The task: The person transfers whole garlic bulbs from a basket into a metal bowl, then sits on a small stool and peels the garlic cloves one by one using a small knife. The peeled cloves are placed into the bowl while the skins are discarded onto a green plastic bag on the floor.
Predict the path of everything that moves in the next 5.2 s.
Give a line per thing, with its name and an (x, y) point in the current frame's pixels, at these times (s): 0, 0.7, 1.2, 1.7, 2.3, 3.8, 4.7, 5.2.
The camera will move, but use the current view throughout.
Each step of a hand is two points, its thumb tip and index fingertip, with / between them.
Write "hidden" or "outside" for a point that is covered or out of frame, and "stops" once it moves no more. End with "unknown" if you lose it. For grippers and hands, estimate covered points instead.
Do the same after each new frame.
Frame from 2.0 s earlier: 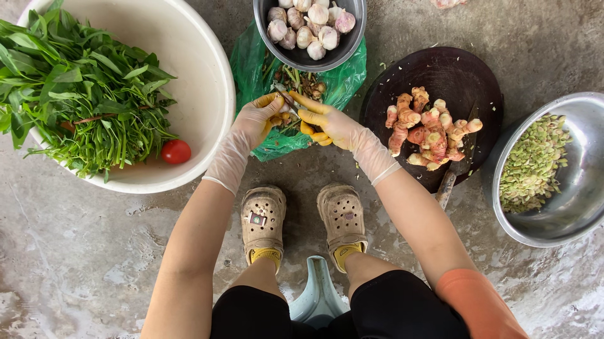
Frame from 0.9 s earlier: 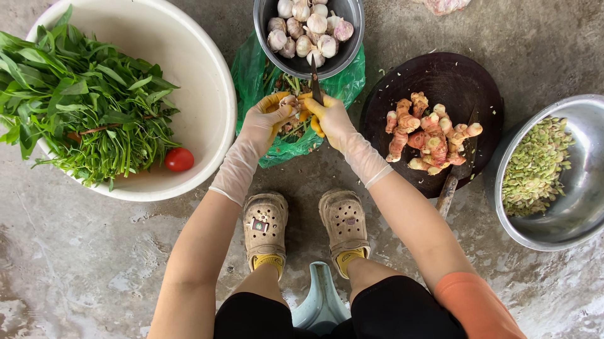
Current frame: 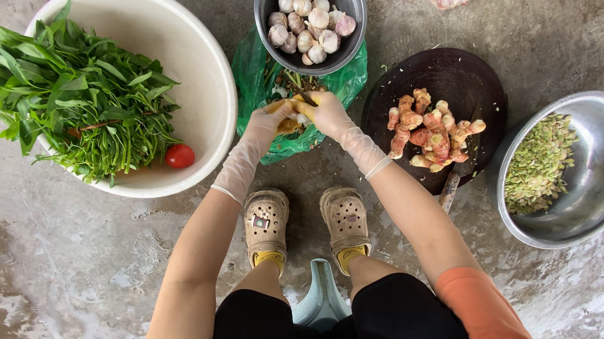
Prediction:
small paring knife: (306, 97) (301, 99) (309, 88) (314, 84) (310, 86) (301, 97) stops
left hand: (288, 106)/(293, 104) (294, 119)/(288, 106) (291, 111)/(291, 103) (288, 110)/(286, 103) (289, 102)/(286, 104) (294, 118)/(289, 111) (289, 114)/(288, 110) (279, 108)/(283, 102)
right hand: (294, 106)/(293, 101) (300, 105)/(303, 106) (304, 104)/(300, 106) (305, 102)/(304, 108) (302, 101)/(296, 107) (297, 108)/(301, 106) (296, 115)/(294, 113) (299, 122)/(297, 124)

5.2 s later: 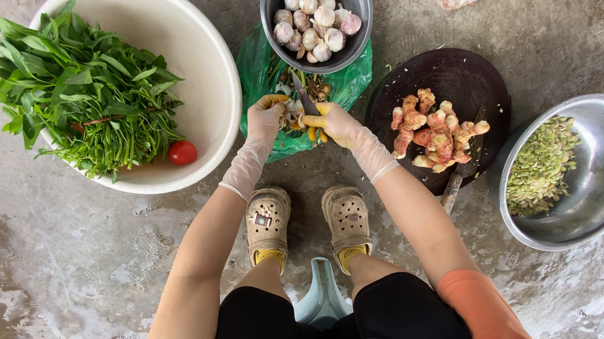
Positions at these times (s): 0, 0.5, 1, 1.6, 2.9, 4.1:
small paring knife: (305, 98) (313, 94) (298, 105) (294, 105) (308, 98) (299, 103)
left hand: (283, 105)/(287, 100) (302, 117)/(300, 108) (293, 108)/(290, 103) (295, 107)/(288, 104) (279, 94)/(286, 94) (288, 97)/(292, 97)
right hand: (303, 120)/(301, 121) (307, 113)/(304, 113) (305, 115)/(297, 101) (306, 111)/(299, 102) (311, 110)/(310, 92) (306, 109)/(297, 102)

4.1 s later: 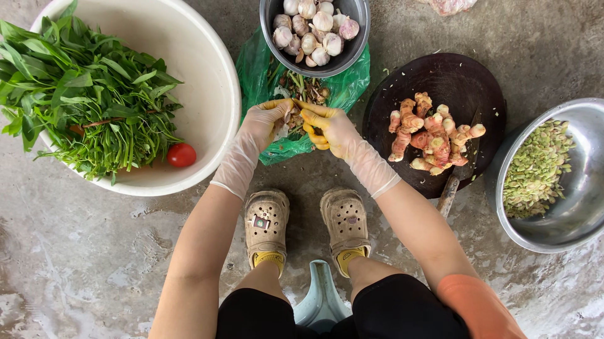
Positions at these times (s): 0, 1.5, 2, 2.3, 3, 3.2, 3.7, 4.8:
small paring knife: (298, 106) (304, 90) (308, 101) (327, 81) (305, 102) (321, 89) (308, 99) (330, 82)
left hand: (287, 100)/(291, 100) (285, 100)/(288, 95) (291, 102)/(291, 101) (281, 106)/(281, 99) (296, 103)/(291, 104) (295, 99)/(304, 104) (284, 104)/(281, 100) (285, 107)/(287, 98)
right hand: (305, 112)/(296, 105) (297, 106)/(297, 111) (299, 109)/(302, 102) (308, 99)/(305, 101) (299, 108)/(301, 106) (305, 104)/(302, 112) (308, 111)/(307, 103) (318, 100)/(312, 108)

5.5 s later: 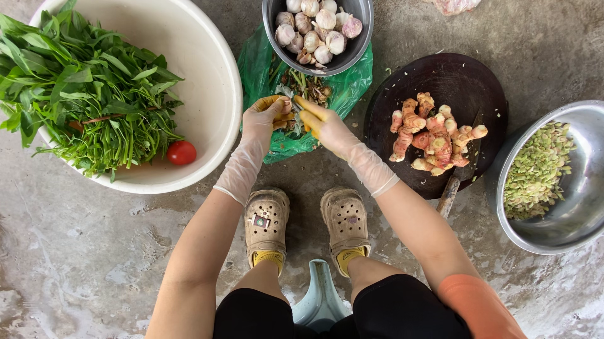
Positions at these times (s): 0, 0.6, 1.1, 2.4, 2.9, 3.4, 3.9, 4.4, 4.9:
small paring knife: (295, 104) (287, 108) (298, 102) (294, 106) (313, 98) (299, 111) (304, 108) (310, 109) (303, 110)
garlic bulb with loose cloves: (285, 105) (282, 109) (290, 103) (290, 118) (297, 106) (290, 109) (296, 108) (292, 112) (296, 114)
left hand: (281, 100)/(283, 98) (281, 102)/(284, 102) (288, 99)/(289, 95) (290, 105)/(293, 101) (284, 113)/(288, 96) (286, 103)/(289, 97) (297, 109)/(299, 103) (287, 108)/(291, 101) (289, 107)/(291, 106)
right hand: (302, 115)/(297, 98) (292, 121)/(289, 99) (301, 108)/(294, 99) (304, 114)/(296, 109) (316, 106)/(310, 97) (308, 108)/(300, 115) (314, 106)/(306, 113) (312, 109)/(305, 105) (308, 109)/(297, 111)

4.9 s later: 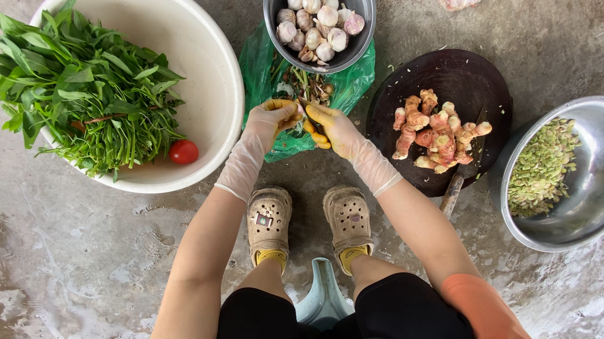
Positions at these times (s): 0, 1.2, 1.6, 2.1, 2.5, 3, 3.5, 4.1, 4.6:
small paring knife: (305, 107) (309, 98) (314, 100) (319, 99) (313, 108) (317, 105) (319, 92) (327, 95) (339, 96)
garlic bulb with loose cloves: (298, 112) (292, 108) (298, 113) (301, 109) (288, 113) (300, 109) (299, 116) (289, 93) hidden
whole white-purple garlic bulb: (286, 31) (286, 31) (286, 31) (286, 31) (286, 31) (286, 31) (286, 31) (286, 31) (285, 57)
left hand: (291, 105)/(293, 104) (286, 105)/(291, 101) (291, 110)/(295, 108) (290, 106)/(296, 100) (272, 100)/(283, 104) (290, 101)/(300, 100) (294, 110)/(298, 107) (288, 78)/(297, 80) (282, 24)/(287, 21)
right hand: (310, 107)/(299, 108) (315, 112)/(312, 99) (301, 115)/(301, 113) (308, 109)/(310, 114) (302, 114)/(299, 115) (305, 115)/(310, 105) (307, 111)/(307, 114) (317, 115)/(319, 111) (332, 110)/(326, 115)

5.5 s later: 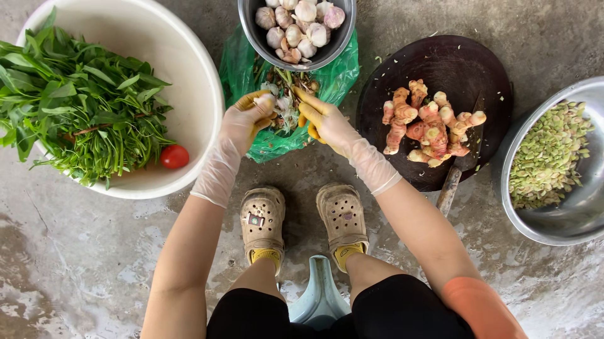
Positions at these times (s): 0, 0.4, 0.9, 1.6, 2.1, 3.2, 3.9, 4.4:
small paring knife: (296, 95) (269, 116) (269, 107) (276, 106) (283, 106) stops
whole white-purple garlic bulb: (265, 102) (262, 113) (266, 115) (268, 109) (273, 110) stops
left hand: (266, 103)/(266, 96) (281, 128)/(267, 115) (272, 120)/(261, 117) (271, 105)/(268, 104) (264, 104)/(275, 103) (269, 110)/(271, 100) (277, 118)/(270, 104) (281, 114)/(271, 100)
right hand: (302, 106)/(295, 90) (280, 130)/(271, 106) (274, 116)/(274, 102) (283, 118)/(278, 106) (289, 109)/(278, 104) (287, 117)/(282, 100) (290, 117)/(286, 103) (285, 118)/(283, 103)

